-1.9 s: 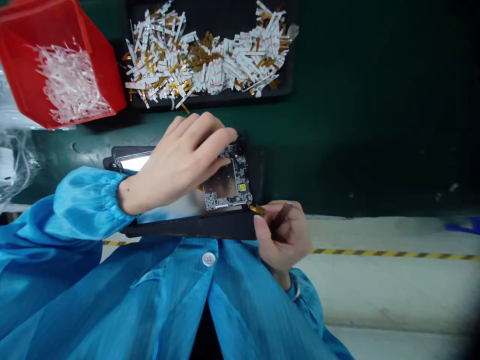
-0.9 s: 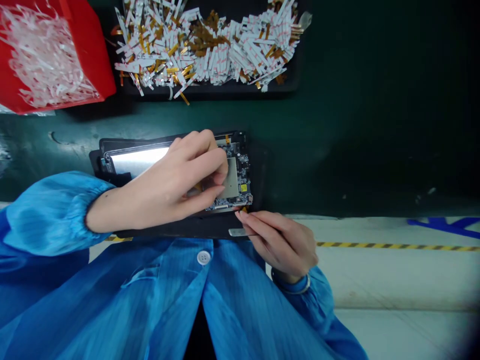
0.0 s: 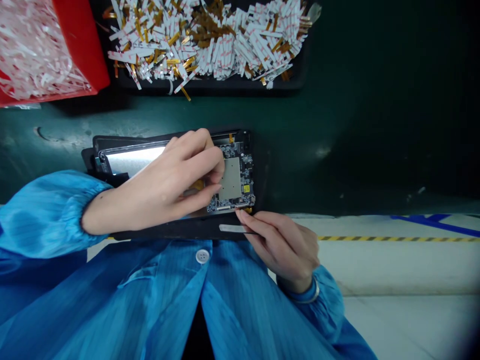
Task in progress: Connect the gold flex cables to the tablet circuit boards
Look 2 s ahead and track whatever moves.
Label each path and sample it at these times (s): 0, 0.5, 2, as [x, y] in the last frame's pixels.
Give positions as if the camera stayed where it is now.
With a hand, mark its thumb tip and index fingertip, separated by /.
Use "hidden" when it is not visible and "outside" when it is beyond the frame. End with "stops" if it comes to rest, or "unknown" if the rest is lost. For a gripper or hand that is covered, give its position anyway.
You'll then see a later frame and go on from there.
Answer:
left hand: [213, 180]/[215, 184] [215, 182]/[215, 186] [219, 189]/[222, 186]

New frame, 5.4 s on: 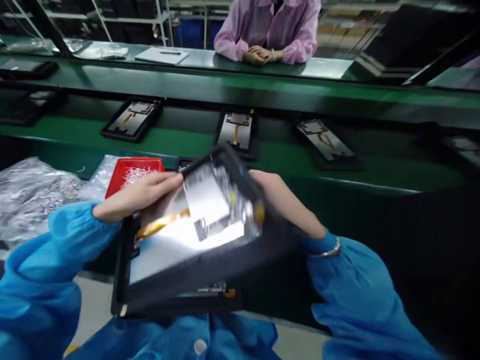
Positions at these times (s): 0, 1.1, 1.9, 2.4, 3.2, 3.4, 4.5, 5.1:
metal tweezers: hidden [242, 206] [242, 222] [239, 240] [235, 238] [236, 235] [244, 220] [245, 218]
open tablet in black holder: [201, 226] [187, 274] [187, 274] [187, 274] [187, 274] [187, 274] [189, 272] [188, 270]
left hand: [190, 180]/[185, 196] [206, 212]/[205, 214] [220, 224]/[214, 230] unknown

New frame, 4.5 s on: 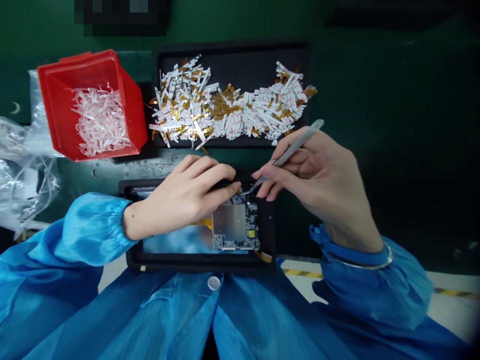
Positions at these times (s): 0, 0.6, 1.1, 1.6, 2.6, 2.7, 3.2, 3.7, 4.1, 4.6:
metal tweezers: [283, 158] [286, 155] [286, 152] [288, 152] [293, 288] [290, 288] [270, 286] [263, 295] [257, 292] [255, 290]
left hand: [229, 197]/[236, 186] [232, 195]/[238, 186] [222, 210]/[238, 193] [221, 209]/[237, 196] [216, 210]/[238, 198] [216, 208]/[238, 196] [244, 192]/[245, 178] [247, 251]/[249, 238] [245, 234]/[244, 236] [229, 249]/[236, 241]
right hand: [256, 169]/[278, 159] [258, 168]/[283, 156] [254, 174]/[281, 157] [254, 173]/[280, 157] [262, 264]/[269, 267] [262, 261]/[264, 266] [255, 262]/[249, 265] [254, 267]/[250, 270] [254, 269]/[248, 270] [255, 268]/[251, 265]

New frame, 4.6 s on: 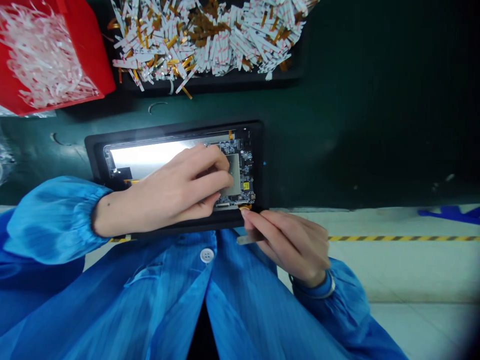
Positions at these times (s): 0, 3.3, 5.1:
metal tweezers: [251, 238] outside [284, 118]
left hand: [221, 197]/[228, 190] [167, 65]/[149, 112] [137, 99]/[149, 133]
right hand: [249, 219]/[245, 215] [236, 27]/[244, 29] [246, 123]/[230, 131]

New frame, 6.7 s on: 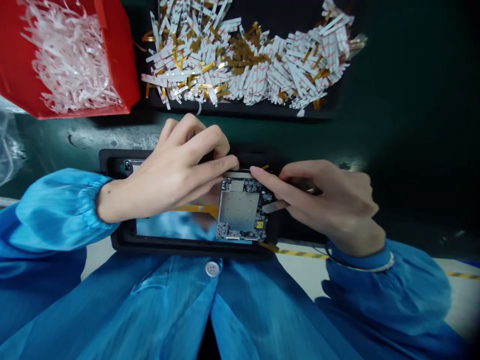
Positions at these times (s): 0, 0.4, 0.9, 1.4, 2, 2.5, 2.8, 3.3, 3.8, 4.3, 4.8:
metal tweezers: [279, 205] [308, 183] [358, 137] [345, 134] [350, 130] [346, 136] [353, 135] [305, 260] [290, 270] [275, 269] [272, 267]
open tablet in black holder: [192, 203] [192, 203] [196, 204] [196, 203] [195, 202] [195, 201] [195, 200] [196, 205] [200, 211] [192, 200] [190, 201]
left hand: [228, 171]/[233, 159] [229, 180]/[253, 164] [232, 185]/[264, 171] [236, 182]/[262, 166] [227, 194]/[254, 182] [230, 197]/[255, 182] [230, 190]/[260, 186] [234, 193]/[258, 183] [264, 172]/[254, 159] [257, 233]/[263, 219] [253, 226]/[257, 223]
right hand: [271, 177]/[259, 178] [297, 182]/[278, 168] [307, 149]/[323, 142] [286, 156]/[328, 138] [293, 149]/[332, 135] [289, 156]/[326, 143] [286, 160]/[320, 142] [270, 256]/[281, 252] [266, 245]/[273, 250] [257, 250]/[258, 252] [254, 248]/[251, 253]

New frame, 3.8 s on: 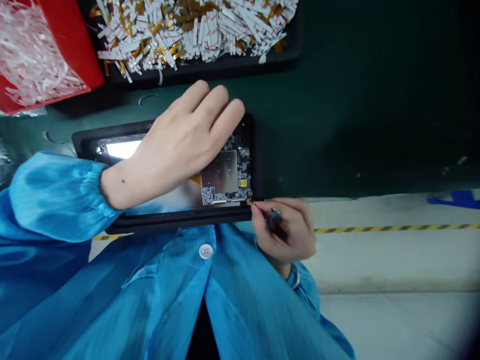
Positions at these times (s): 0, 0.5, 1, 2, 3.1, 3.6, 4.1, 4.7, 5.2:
metal tweezers: [275, 220] [263, 224] [259, 223] [241, 225] [301, 166] hidden hidden hidden [247, 20]
left hand: [225, 121]/[221, 119] [239, 192]/[242, 177] [229, 181]/[232, 178] [231, 180]/[229, 179] unknown
right hand: [252, 205]/[254, 203] [246, 213]/[243, 210] [241, 210]/[237, 213] [238, 206]/[237, 207] [283, 179]/[295, 170] unknown

